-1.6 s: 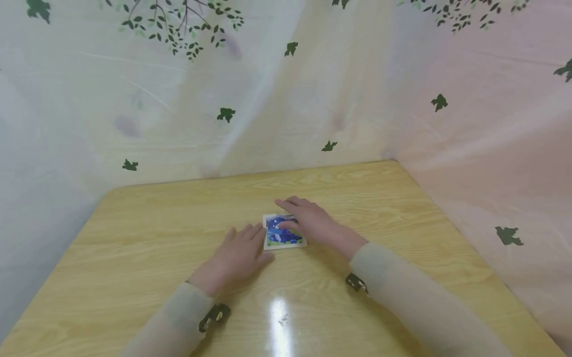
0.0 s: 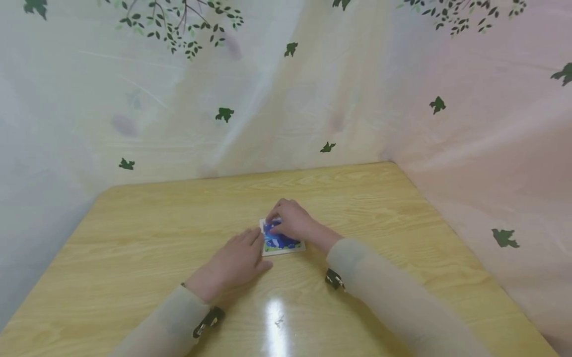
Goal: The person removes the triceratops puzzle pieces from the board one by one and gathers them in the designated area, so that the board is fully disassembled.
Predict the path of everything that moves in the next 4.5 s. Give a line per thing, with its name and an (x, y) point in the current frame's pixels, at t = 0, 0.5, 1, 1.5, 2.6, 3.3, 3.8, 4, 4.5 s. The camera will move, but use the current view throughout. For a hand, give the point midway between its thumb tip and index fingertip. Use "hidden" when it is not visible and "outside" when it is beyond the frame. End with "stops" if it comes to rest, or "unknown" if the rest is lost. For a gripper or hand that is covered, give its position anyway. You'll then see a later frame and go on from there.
blue and white corner puzzle piece: (270, 227) (269, 227) (268, 229) (268, 223) (314, 204) stops
right hand: (269, 228) (269, 227) (270, 227) (269, 219) (315, 200) (317, 204) (315, 204) (315, 205) (318, 198)

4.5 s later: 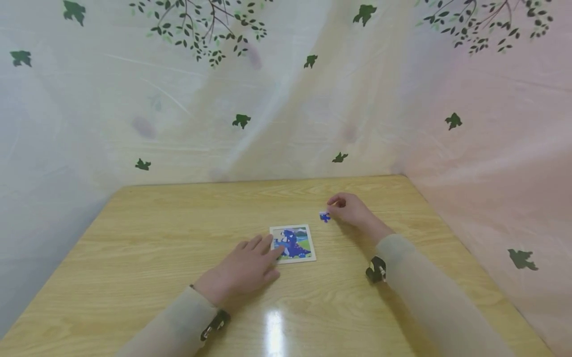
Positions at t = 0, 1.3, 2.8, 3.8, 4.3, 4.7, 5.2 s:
dark blue edge puzzle piece: (290, 233) (289, 233) (289, 233) (289, 231) (290, 224) (306, 208) (327, 206)
right hand: (329, 206) (285, 226) (285, 234) (287, 229) (289, 221) (306, 205) (327, 201)

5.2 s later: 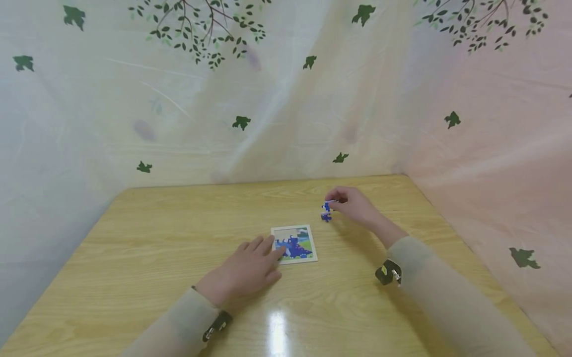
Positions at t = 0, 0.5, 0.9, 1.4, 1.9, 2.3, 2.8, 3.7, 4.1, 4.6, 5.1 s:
dark blue edge puzzle piece: (328, 206) (338, 209) (338, 212) stops
right hand: (328, 202) (338, 206) (338, 208) (338, 210) (340, 213) (339, 213) (337, 203) (301, 224) (298, 232) (299, 236) (300, 237)

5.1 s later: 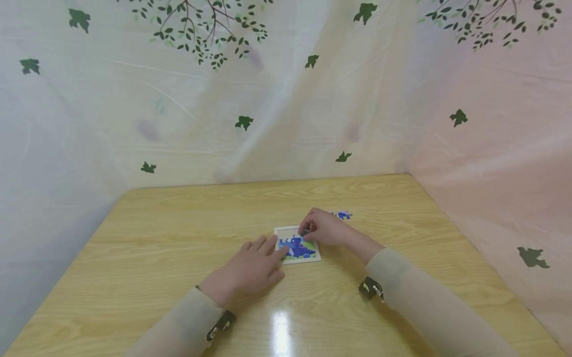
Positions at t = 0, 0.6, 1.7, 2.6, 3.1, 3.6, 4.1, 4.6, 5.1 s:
teal and white corner puzzle piece: (306, 231) (305, 231) (333, 206) (360, 210) stops
right hand: (303, 236) (303, 237) (332, 206) (360, 206) (358, 208) (358, 210) (360, 205) (329, 202) (294, 219)

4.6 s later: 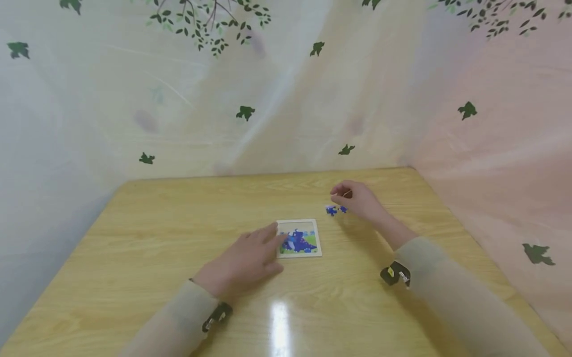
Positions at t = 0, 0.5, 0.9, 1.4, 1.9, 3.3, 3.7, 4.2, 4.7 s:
light blue edge puzzle piece: (286, 238) (286, 238) (286, 238) (287, 238) (287, 239) (286, 234) (288, 231) (298, 226) (320, 215)
left hand: (286, 249) (279, 259) stops
right hand: (333, 197) (296, 214) (288, 229) (290, 238) (290, 238) (289, 230) (292, 228) (301, 222) (323, 210)

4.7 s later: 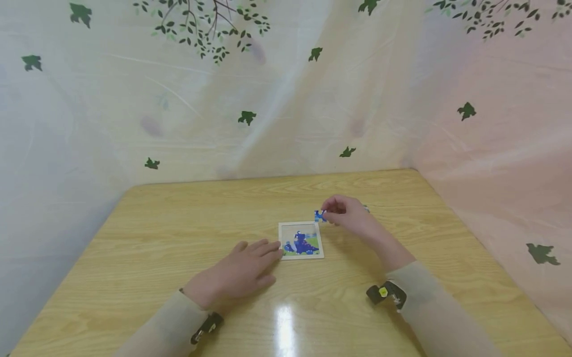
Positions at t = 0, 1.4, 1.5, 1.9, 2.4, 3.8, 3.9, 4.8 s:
light blue edge puzzle piece: (320, 216) (335, 226) (335, 226) (335, 226) (336, 226) hidden hidden hidden
right hand: (323, 212) (339, 223) (339, 222) (338, 223) (338, 223) (305, 223) (302, 226) (300, 236)

